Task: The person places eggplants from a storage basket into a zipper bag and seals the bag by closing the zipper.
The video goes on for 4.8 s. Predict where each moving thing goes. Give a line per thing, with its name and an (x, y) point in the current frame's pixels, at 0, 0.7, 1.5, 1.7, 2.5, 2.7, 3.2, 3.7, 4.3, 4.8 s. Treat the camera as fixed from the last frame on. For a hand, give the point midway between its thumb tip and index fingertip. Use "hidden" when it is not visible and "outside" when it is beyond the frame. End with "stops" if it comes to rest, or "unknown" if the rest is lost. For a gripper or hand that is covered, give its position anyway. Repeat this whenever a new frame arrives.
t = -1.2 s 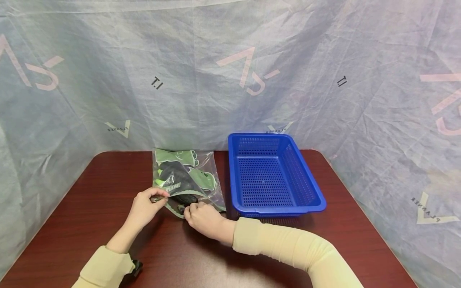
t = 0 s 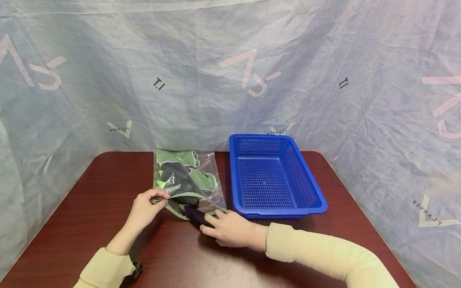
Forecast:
dark purple eggplant: (199, 218) (198, 217) (188, 211) (185, 208) (181, 204) (180, 203) stops
right hand: (209, 232) (211, 231) (199, 226) (196, 225) (189, 215) (189, 213) (194, 213) (194, 211) (190, 207) (183, 217)

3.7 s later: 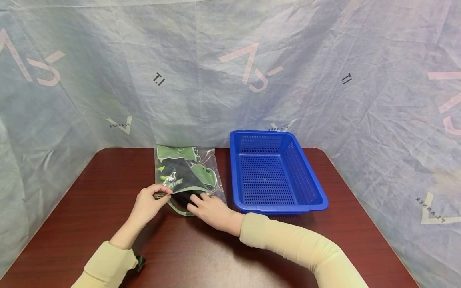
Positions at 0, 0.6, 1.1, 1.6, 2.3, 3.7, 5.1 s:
dark purple eggplant: (183, 199) (180, 198) (181, 196) (180, 189) stops
left hand: (171, 195) (170, 196) (167, 197) (157, 196) (151, 193) (146, 200) (153, 202)
right hand: (194, 208) (190, 204) (184, 214) (169, 204) (152, 201) (151, 198) (171, 203)

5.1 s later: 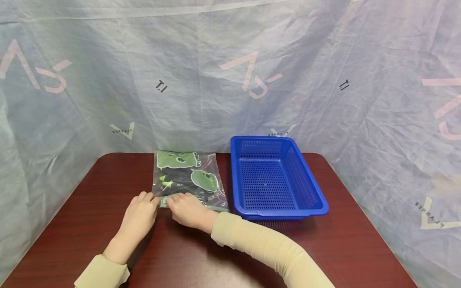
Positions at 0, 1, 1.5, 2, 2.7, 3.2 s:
right hand: (173, 208) (176, 207) (184, 208) (193, 208) (204, 209) (212, 208)

